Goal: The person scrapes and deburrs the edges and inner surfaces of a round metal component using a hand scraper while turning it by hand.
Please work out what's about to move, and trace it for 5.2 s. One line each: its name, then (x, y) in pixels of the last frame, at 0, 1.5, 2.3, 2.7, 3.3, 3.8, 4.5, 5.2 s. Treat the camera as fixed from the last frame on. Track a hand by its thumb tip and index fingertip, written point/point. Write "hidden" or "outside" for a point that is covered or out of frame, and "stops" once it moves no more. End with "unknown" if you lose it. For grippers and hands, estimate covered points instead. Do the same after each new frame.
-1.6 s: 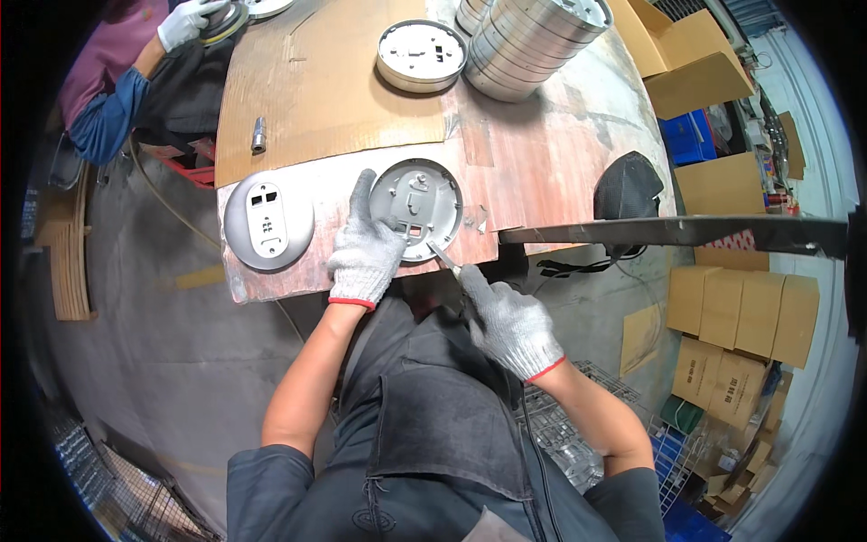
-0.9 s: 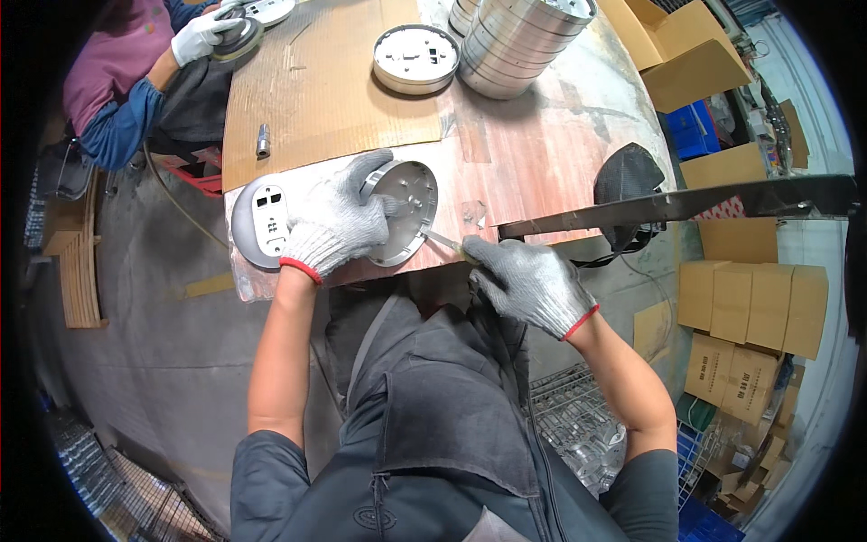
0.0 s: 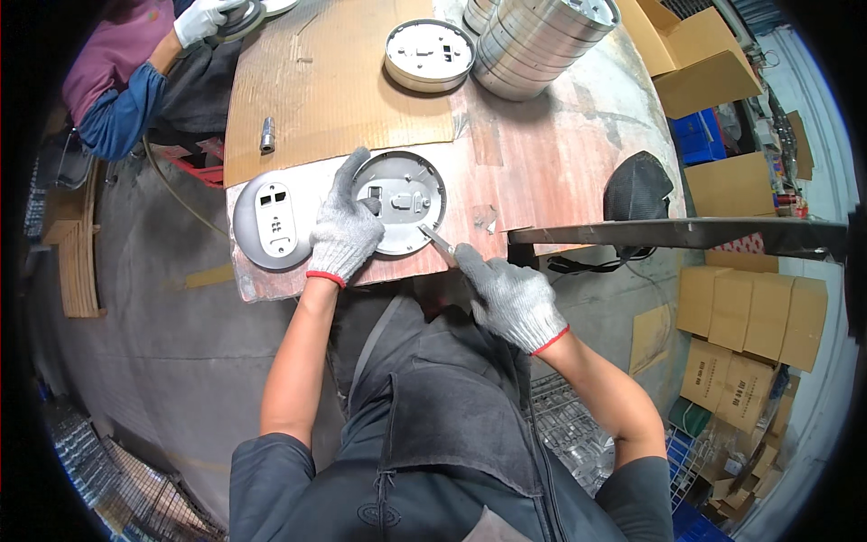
round metal cover: (397, 202) (390, 215) (390, 212) (385, 211) (411, 184) (426, 187) (405, 180) (407, 183)
hand scraper: (451, 253) (438, 259) (439, 257) (466, 256) (471, 237) (467, 233) (456, 234) (469, 238)
left hand: (367, 204)/(361, 152) (354, 227)/(336, 181) (361, 231)/(334, 187) (355, 207)/(340, 160) (369, 200)/(370, 139) (383, 199)/(400, 141) (372, 181)/(366, 131) (372, 185)/(373, 131)
right hand: (477, 284)/(471, 256) (449, 291)/(454, 265) (449, 290)/(455, 263) (480, 283)/(484, 254) (481, 261)/(484, 233) (486, 254)/(487, 243) (477, 264)/(475, 245) (481, 258)/(482, 233)

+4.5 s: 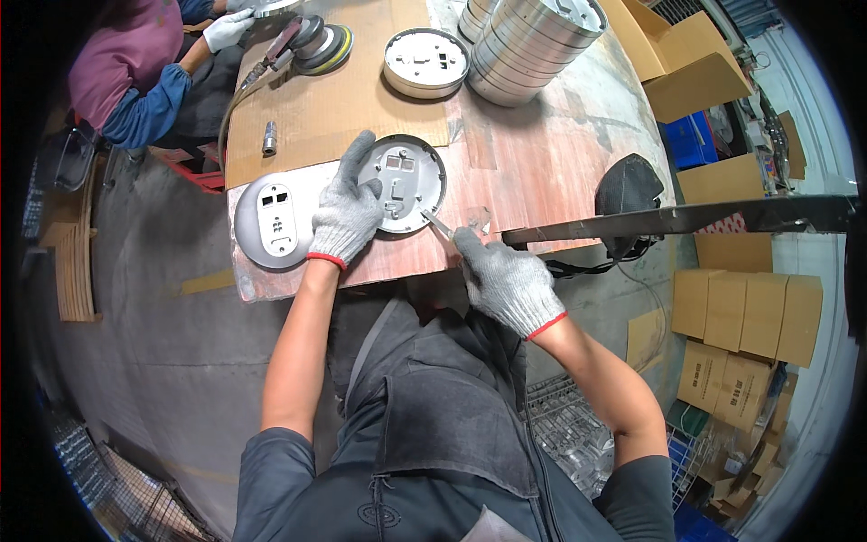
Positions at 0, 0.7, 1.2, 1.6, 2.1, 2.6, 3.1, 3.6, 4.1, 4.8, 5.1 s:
round metal cover: (401, 184) (404, 186) (398, 189) (399, 189) (390, 195) (390, 197) (388, 194) (389, 210) (404, 197) stops
hand scraper: (451, 236) (464, 239) (451, 241) (444, 242) (436, 233) (440, 240) (432, 233) (457, 254) (466, 235) (461, 237) (457, 236)
left hand: (369, 185)/(364, 137) (370, 188)/(371, 135) (368, 191)/(364, 140) (366, 192)/(360, 143) (363, 215)/(335, 172) (364, 217)/(334, 175) (363, 218)/(333, 177) (363, 204)/(357, 149) (369, 201)/(363, 147) (372, 201)/(368, 149) (376, 195)/(368, 147)
right hand: (472, 265)/(470, 246) (476, 258)/(476, 235) (470, 264)/(472, 251) (458, 272)/(458, 249) (445, 261)/(452, 241) (447, 269)/(453, 244) (438, 261)/(444, 236) (469, 279)/(469, 245) (482, 259)/(483, 244) (486, 264)/(483, 249) (481, 261)/(478, 243)

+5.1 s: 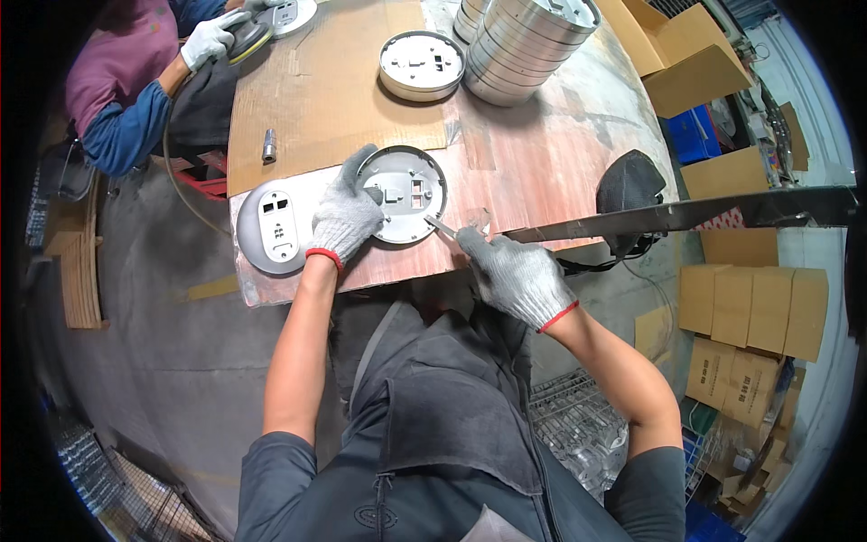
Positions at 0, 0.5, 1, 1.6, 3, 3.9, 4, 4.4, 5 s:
round metal cover: (400, 195) (401, 196) (412, 198) (401, 197) (390, 213) (394, 209) (394, 208) (391, 200) (384, 197)
hand scraper: (457, 237) (457, 234) (460, 237) (451, 246) (437, 239) (449, 243) (450, 243) (446, 241) (436, 241)
left hand: (376, 199)/(367, 151) (375, 193)/(370, 150) (381, 193)/(386, 144) (373, 201)/(365, 154) (373, 237)/(334, 200) (356, 211)/(360, 159) (357, 211)/(363, 158) (355, 201)/(357, 151) (357, 191)/(352, 152)
right hand: (482, 262)/(478, 244) (474, 260)/(470, 233) (484, 257)/(481, 244) (466, 277)/(459, 246) (442, 270)/(448, 242) (469, 265)/(467, 249) (471, 263)/(468, 249) (466, 259)/(463, 247) (452, 267)/(449, 242)

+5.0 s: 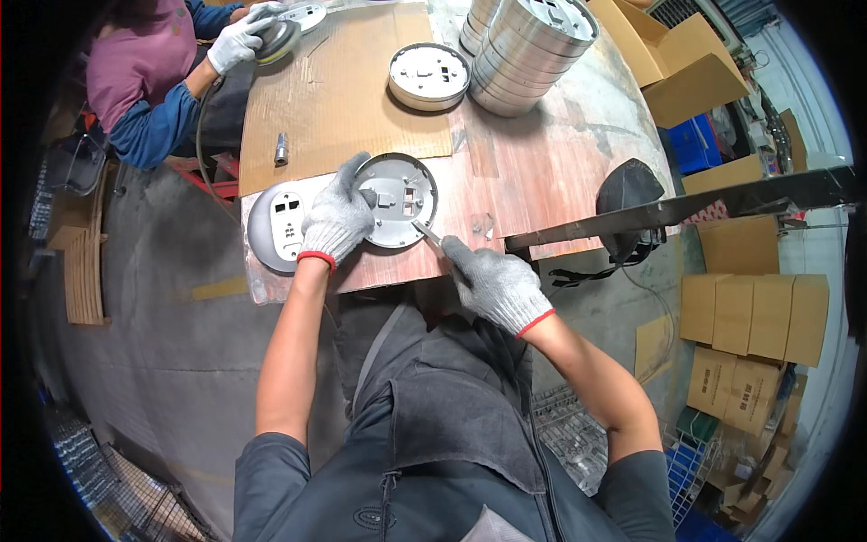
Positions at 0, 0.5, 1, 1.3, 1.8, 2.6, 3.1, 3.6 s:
round metal cover: (393, 201) (385, 151) (412, 76) (410, 67) (432, 66) stops
round metal cover: (287, 226) (287, 226) (287, 226) (287, 226) (287, 226) (294, 230) (348, 249) (385, 231)
hand scraper: (442, 245) (499, 268) (529, 303) (536, 306) (541, 298) (531, 277) (522, 305) (448, 268)
left hand: (366, 195)/(362, 158) (354, 152)/(337, 127) (384, 79)/(362, 63) (398, 73)/(364, 62) (409, 84)/(378, 84) (303, 228)/(268, 190) (334, 262)/(346, 242) (352, 245)/(343, 207)
right hand: (457, 270)/(454, 246) (498, 300)/(507, 270) (522, 329)/(535, 306) (529, 328)/(542, 306) (533, 323)/(545, 301) (524, 306)/(539, 280) (523, 338)/(537, 300) (468, 291)/(466, 261)

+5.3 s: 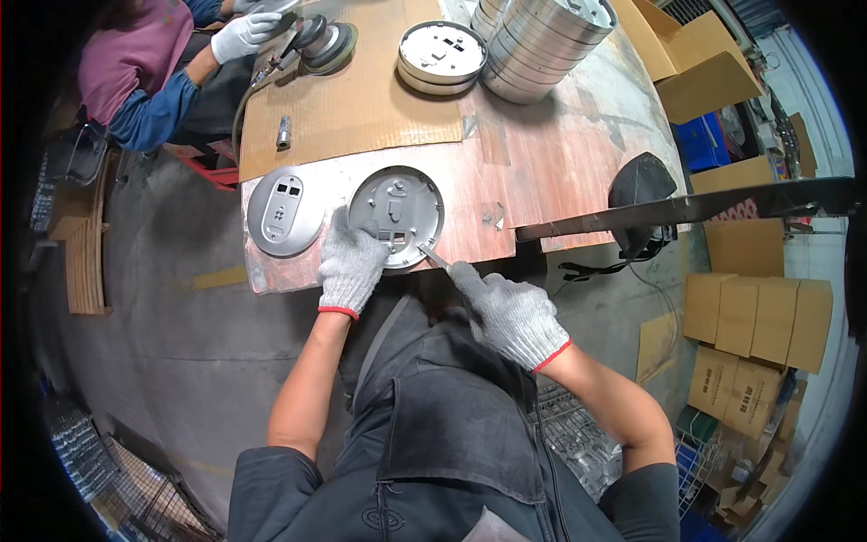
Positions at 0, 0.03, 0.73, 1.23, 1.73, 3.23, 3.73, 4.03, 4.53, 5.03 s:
left hand: (374, 237)/(348, 217) (375, 236)/(350, 215) (372, 233)/(355, 218) (383, 233)/(366, 213) (381, 236)/(367, 214) (369, 229)/(353, 207) (377, 238)/(370, 202) (381, 233)/(370, 200) (368, 226)/(358, 202) (373, 243)/(370, 202)
right hand: (475, 308)/(467, 274) (475, 308)/(466, 272) (478, 292)/(473, 256) (478, 281)/(469, 260) (480, 291)/(474, 263) (463, 283)/(466, 256) (475, 286)/(474, 259) (474, 282)/(462, 252) (463, 290)/(456, 255) (474, 289)/(469, 260)

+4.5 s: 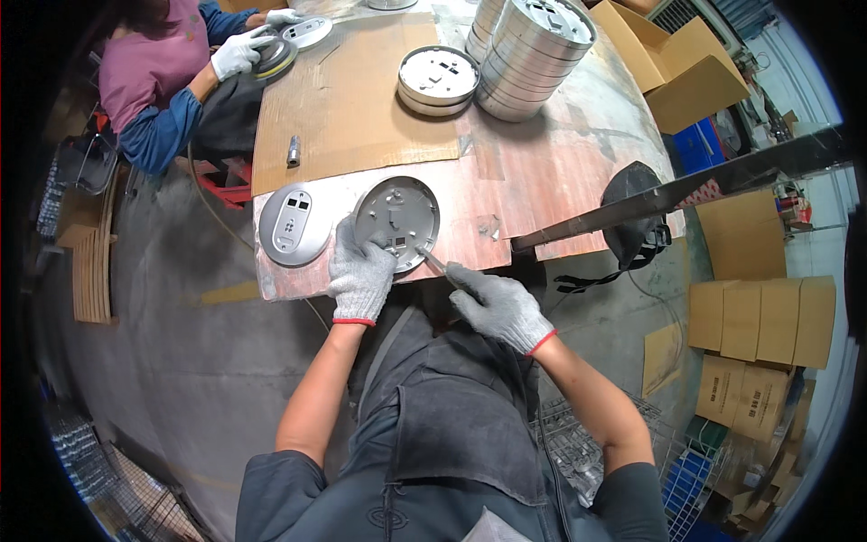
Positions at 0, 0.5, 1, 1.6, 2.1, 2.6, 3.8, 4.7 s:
left hand: (370, 239)/(360, 217) (375, 255)/(372, 216) (366, 245)/(353, 220) (379, 224)/(368, 185) (384, 221)/(387, 190) (367, 215)/(365, 197) (371, 215)/(370, 197) (380, 218)/(379, 191)
right hand: (460, 298)/(454, 265) (470, 296)/(465, 269) (459, 307)/(456, 272) (484, 287)/(479, 259) (472, 283)/(470, 268) (457, 292)/(458, 269) (465, 285)/(466, 276) (473, 296)/(471, 277)

